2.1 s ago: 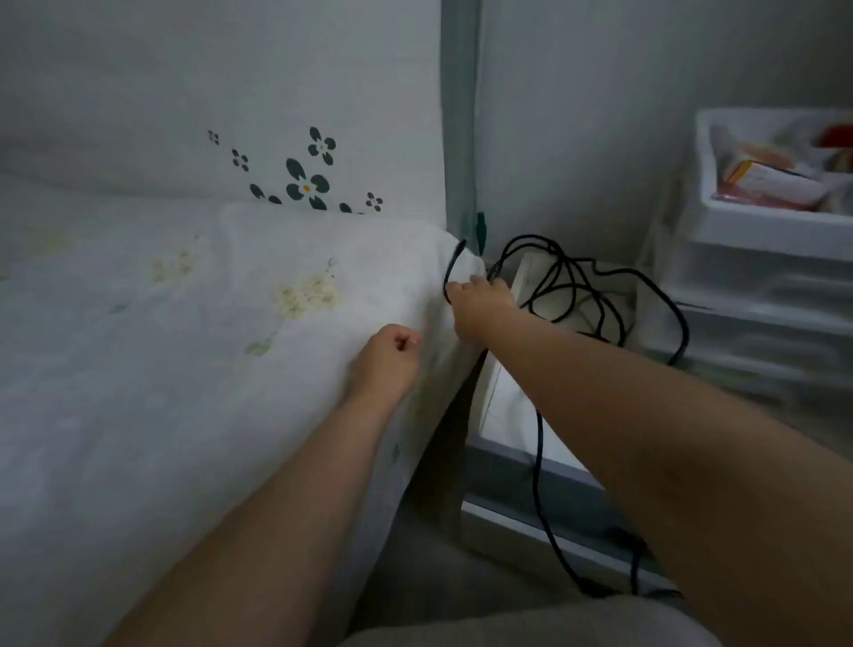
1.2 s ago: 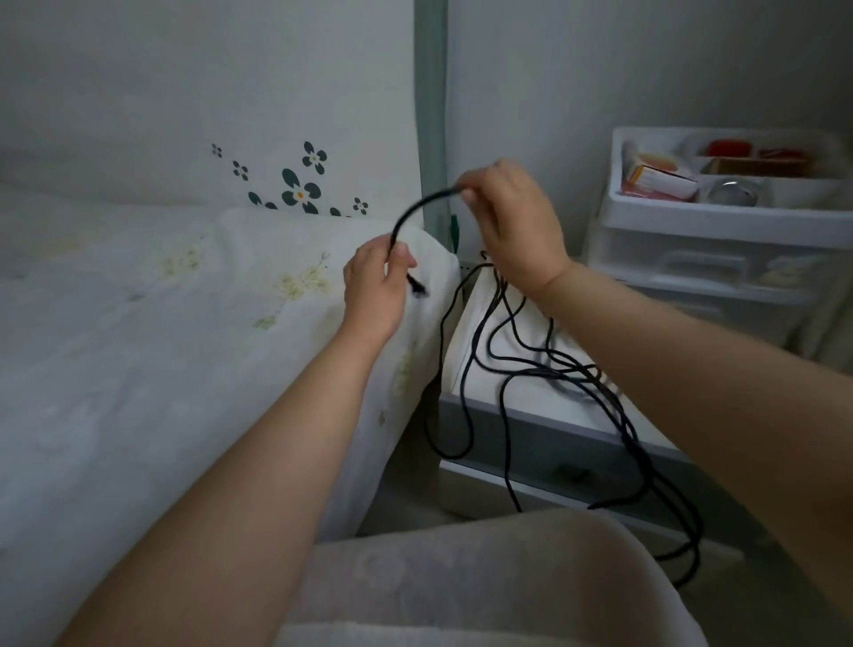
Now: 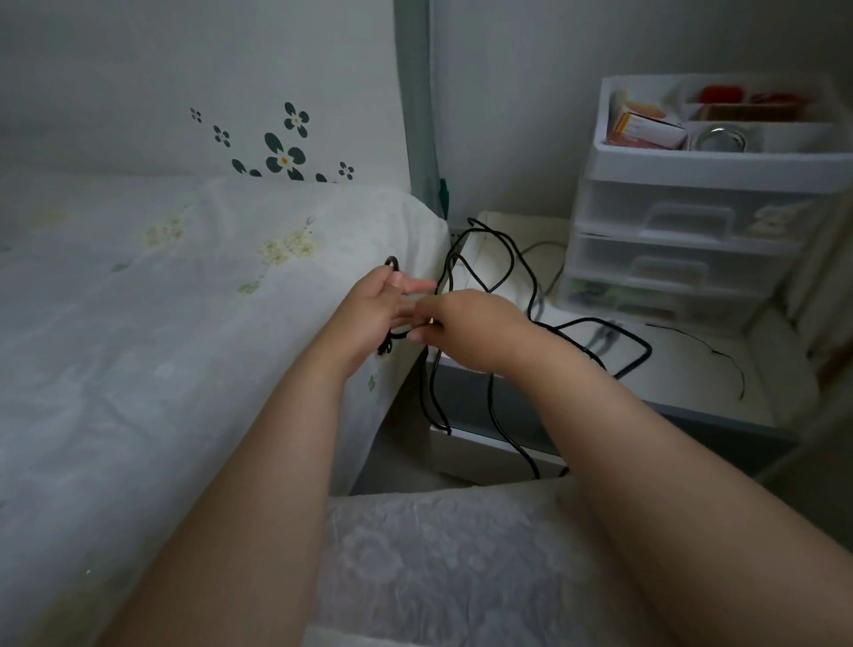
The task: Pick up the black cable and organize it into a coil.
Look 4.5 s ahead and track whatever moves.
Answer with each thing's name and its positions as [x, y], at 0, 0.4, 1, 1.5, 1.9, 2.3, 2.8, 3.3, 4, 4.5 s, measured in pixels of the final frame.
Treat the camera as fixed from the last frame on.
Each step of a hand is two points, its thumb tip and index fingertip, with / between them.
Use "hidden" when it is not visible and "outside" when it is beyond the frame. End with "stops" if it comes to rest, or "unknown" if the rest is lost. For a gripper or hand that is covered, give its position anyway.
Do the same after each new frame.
black cable: [446, 280] [451, 313] [471, 296] [438, 317] [418, 334] [423, 355] [467, 343] [482, 339] [459, 325] [431, 333]
left hand: [399, 272]/[416, 292] [434, 266]/[435, 319] [446, 279]/[458, 316] [406, 262]/[448, 260] [394, 255]/[416, 252] [416, 287]/[442, 304] [446, 294]/[444, 332] [445, 291]/[488, 311] [428, 270]/[468, 270] [428, 268]/[438, 294]
right hand: [413, 324]/[408, 323] [419, 305]/[472, 307] [471, 265]/[481, 274] [440, 278]/[434, 275] [439, 377]/[422, 345] [436, 356]/[428, 359] [429, 324]/[437, 293] [452, 273]/[458, 301] [457, 298]/[443, 305] [433, 358]/[433, 342]

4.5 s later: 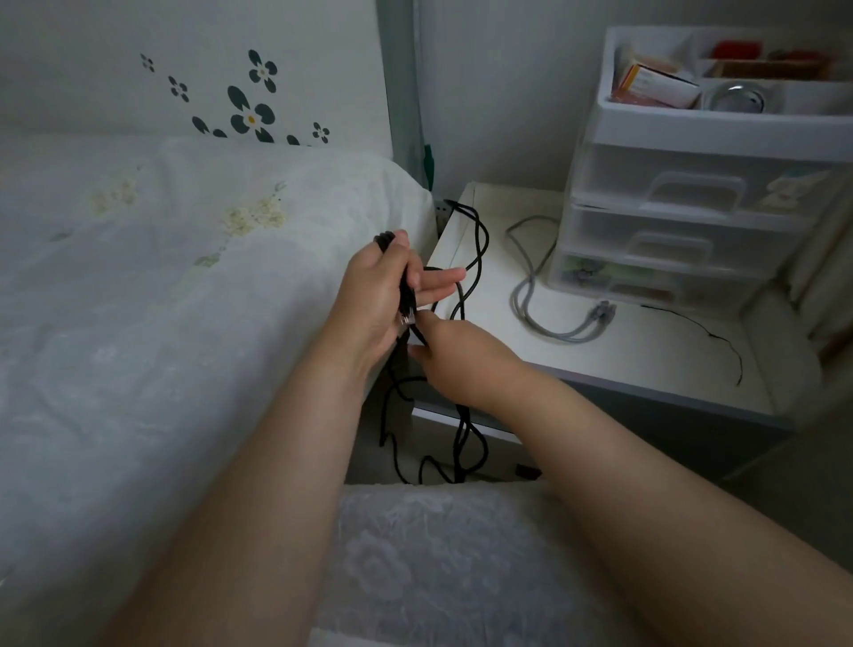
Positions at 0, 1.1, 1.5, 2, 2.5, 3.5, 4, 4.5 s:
black cable: [411, 313] [457, 340] [468, 343] [437, 291] [413, 323] [465, 337] [452, 323] [495, 351]
left hand: [408, 238]/[419, 269] [442, 252]/[460, 315] [457, 260]/[500, 307] [382, 227]/[441, 230] [370, 220]/[384, 217] [441, 248]/[491, 287] [465, 282]/[490, 334] [462, 259]/[482, 315]
right hand: [414, 342]/[414, 324] [441, 267]/[439, 281] [462, 232]/[462, 300] [429, 307]/[418, 320] [423, 349]/[424, 344] [439, 290]/[443, 284] [463, 278]/[462, 309] [466, 249]/[484, 284]

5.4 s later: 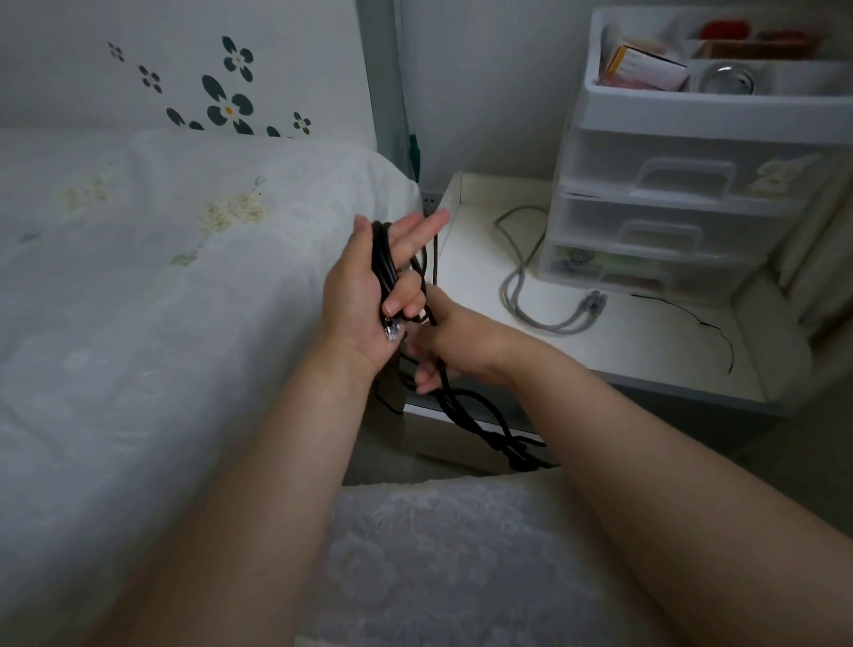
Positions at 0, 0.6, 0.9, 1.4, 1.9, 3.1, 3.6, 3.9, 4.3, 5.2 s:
black cable: [389, 277] [409, 330] [370, 243] [457, 323] [442, 324] [401, 315] [374, 256] [426, 387] [446, 383] [414, 308]
left hand: [365, 222]/[425, 223] [375, 218]/[409, 215] [400, 233]/[413, 263] [449, 260]/[467, 324] [427, 248]/[480, 267] [376, 226]/[408, 246] [421, 257]/[408, 260] [418, 316]/[415, 333] [466, 294]/[442, 322] [395, 251]/[381, 310]
right hand: [413, 332]/[397, 304] [406, 334]/[418, 356] [416, 321]/[405, 311] [429, 293]/[463, 285] [457, 253]/[435, 276] [423, 399]/[424, 370] [437, 350]/[416, 315] [418, 336]/[437, 312] [438, 323]/[464, 223] [495, 288]/[496, 330]

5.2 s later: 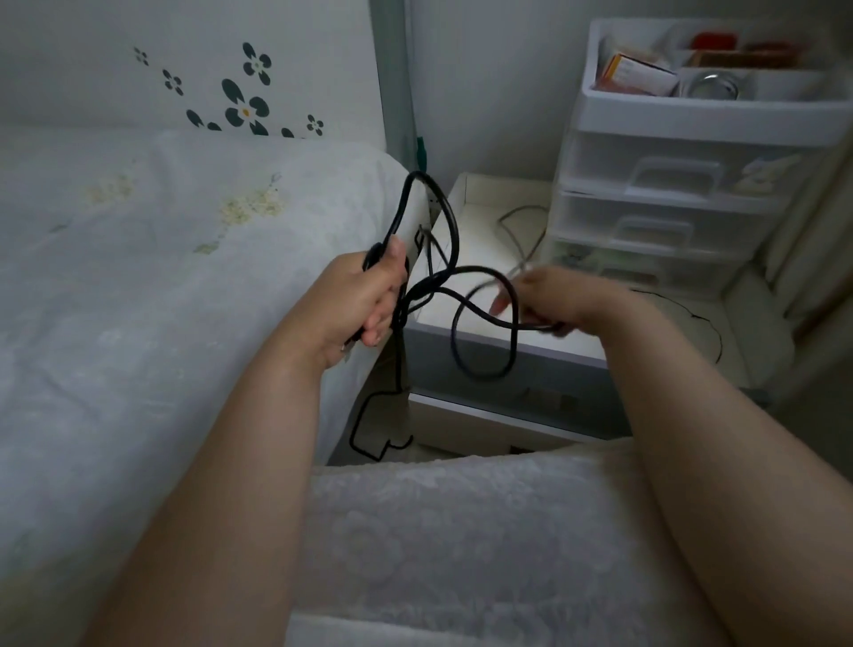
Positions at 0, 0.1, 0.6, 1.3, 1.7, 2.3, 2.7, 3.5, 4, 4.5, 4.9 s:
black cable: [424, 289] [425, 285] [410, 346] [430, 288] [450, 295] [428, 284] [387, 290] [408, 248] [451, 304] [477, 288] [467, 270]
left hand: [409, 234]/[395, 288] [415, 238]/[399, 294] [398, 296]/[396, 302] [457, 313]/[450, 327] [444, 251]/[448, 299] [377, 209]/[399, 244] [325, 206]/[356, 225] [433, 241]/[431, 289] [494, 327]/[458, 352] [476, 244]/[482, 322] [448, 233]/[477, 291]
right hand: [498, 274]/[498, 315] [474, 268]/[490, 308] [409, 296]/[402, 313] [486, 196]/[479, 224] [496, 201]/[487, 237] [429, 264]/[410, 279] [408, 340]/[397, 323] [428, 300]/[453, 311] [477, 262]/[495, 280] [476, 236]/[479, 269] [463, 257]/[485, 295]

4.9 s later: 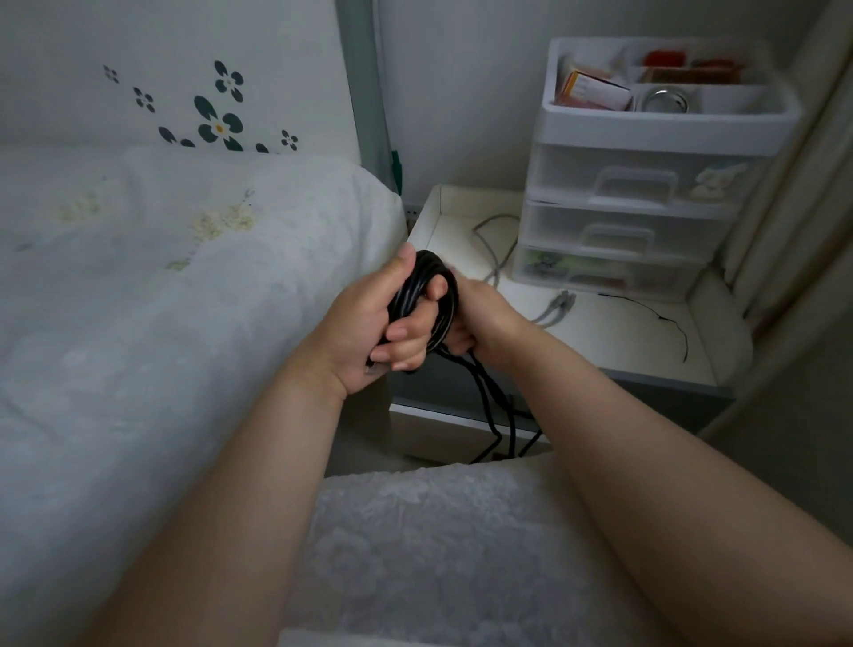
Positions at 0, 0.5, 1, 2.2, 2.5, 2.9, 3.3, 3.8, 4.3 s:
black cable: [433, 280] [395, 281] [375, 339] [422, 306] [387, 271] [404, 284] [437, 296] [443, 308] [412, 302]
left hand: [411, 245]/[441, 300] [343, 223]/[377, 251] [336, 222]/[370, 260] [461, 310]/[437, 337] [413, 251]/[399, 324] [442, 294]/[411, 318] [473, 297]/[440, 342] [442, 273]/[458, 340] [367, 239]/[384, 251]
right hand: [432, 268]/[453, 304] [405, 323]/[392, 338] [398, 350]/[390, 363] [441, 309]/[447, 303] [455, 358]/[452, 334] [434, 249]/[437, 284] [444, 245]/[471, 277] [433, 234]/[443, 293] [416, 302]/[417, 303]

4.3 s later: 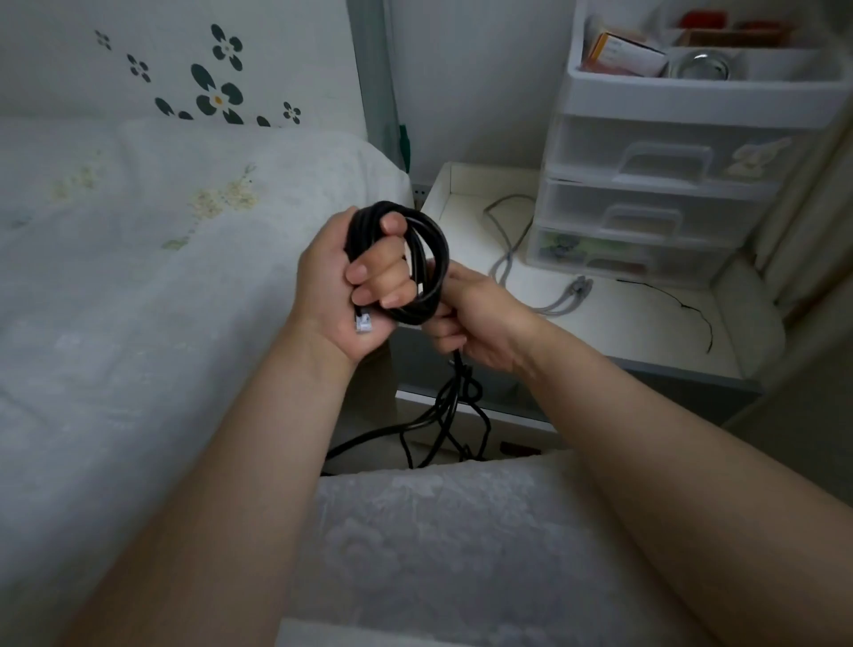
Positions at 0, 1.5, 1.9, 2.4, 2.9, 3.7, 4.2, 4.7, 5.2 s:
black cable: [424, 287] [424, 307] [389, 292] [418, 304] [458, 341] [420, 269] [373, 267] [358, 217] [401, 236]
left hand: [376, 216]/[395, 230] [422, 292]/[409, 324] [407, 231]/[391, 297] [461, 303]/[420, 344] [465, 302]/[450, 376] [368, 195]/[449, 220] [317, 207]/[379, 203] [397, 194]/[406, 251] [448, 241]/[426, 274]
right hand: [427, 287]/[429, 287] [410, 318]/[425, 293] [438, 330]/[443, 297] [421, 319]/[435, 283] [453, 307]/[462, 302] [428, 305]/[419, 298] [417, 339]/[411, 331] [416, 368]/[401, 350] [447, 309]/[451, 287]

